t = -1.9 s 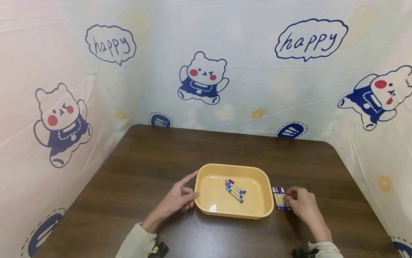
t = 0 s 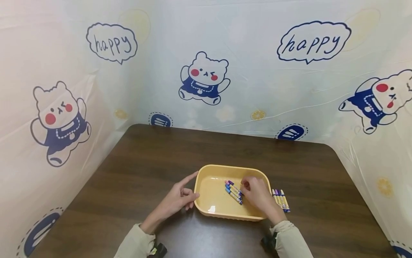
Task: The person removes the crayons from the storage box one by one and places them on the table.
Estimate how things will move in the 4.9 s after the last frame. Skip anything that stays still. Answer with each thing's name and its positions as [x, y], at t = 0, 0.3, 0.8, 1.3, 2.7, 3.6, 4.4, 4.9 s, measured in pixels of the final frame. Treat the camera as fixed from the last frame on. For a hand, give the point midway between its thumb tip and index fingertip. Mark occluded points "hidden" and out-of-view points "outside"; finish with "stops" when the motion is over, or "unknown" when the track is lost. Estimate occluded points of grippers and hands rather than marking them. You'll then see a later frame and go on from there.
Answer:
purple crayon: [236, 187] [237, 188] [238, 187] [237, 188] [244, 182] [256, 181] [275, 181] [293, 188]
right hand: [236, 187] [234, 190] [233, 191] [235, 191] [240, 183] [251, 183] [270, 183] [287, 190]

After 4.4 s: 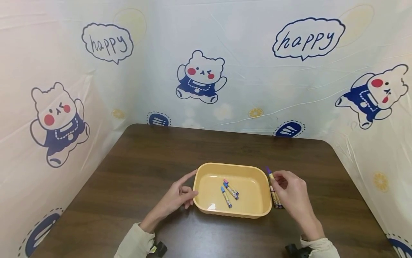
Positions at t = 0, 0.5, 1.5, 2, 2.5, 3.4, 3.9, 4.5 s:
purple crayon: [272, 178] [289, 184] [285, 197] stops
right hand: [267, 180] [284, 186] [282, 197] [283, 197] [283, 190] [240, 189] [222, 196] [223, 198]

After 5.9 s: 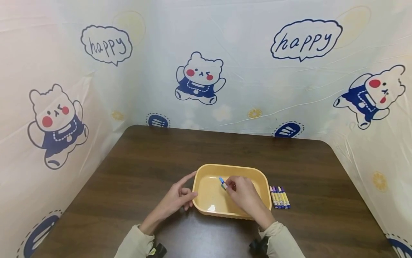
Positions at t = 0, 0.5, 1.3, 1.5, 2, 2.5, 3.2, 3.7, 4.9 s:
light blue crayon: [225, 186] [233, 181] [270, 184] [282, 184] [290, 191] [288, 197] [287, 198] [288, 197] hidden
right hand: [221, 188] [227, 182] [264, 186] [276, 186] [286, 193] [284, 197] [283, 197] [284, 196] [272, 182]

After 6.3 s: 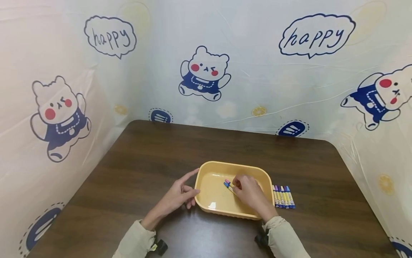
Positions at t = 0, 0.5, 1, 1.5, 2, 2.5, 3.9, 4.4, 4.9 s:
pink crayon: [233, 186] [234, 187] [234, 187] [234, 183] [237, 181] [252, 181] [295, 191] [296, 194] [293, 197]
right hand: [228, 187] [227, 188] [227, 188] [229, 185] [231, 183] [246, 184] [290, 193] [290, 196] [290, 197]

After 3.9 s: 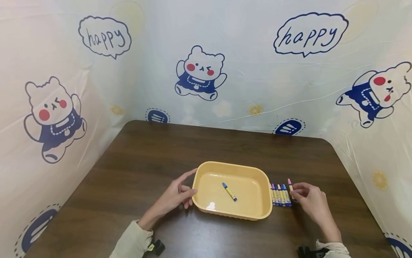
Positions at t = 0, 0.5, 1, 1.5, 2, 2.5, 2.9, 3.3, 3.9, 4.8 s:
right hand: [287, 191] [286, 194] [286, 195] [286, 194] [286, 191] [281, 185] [270, 180] [253, 177] [226, 183] [222, 192]

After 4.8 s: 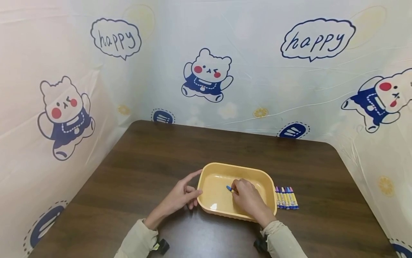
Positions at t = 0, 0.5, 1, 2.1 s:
dark blue crayon: [235, 192] [238, 189] [254, 186] [300, 194]
right hand: [227, 193] [229, 190] [247, 187] [295, 192]

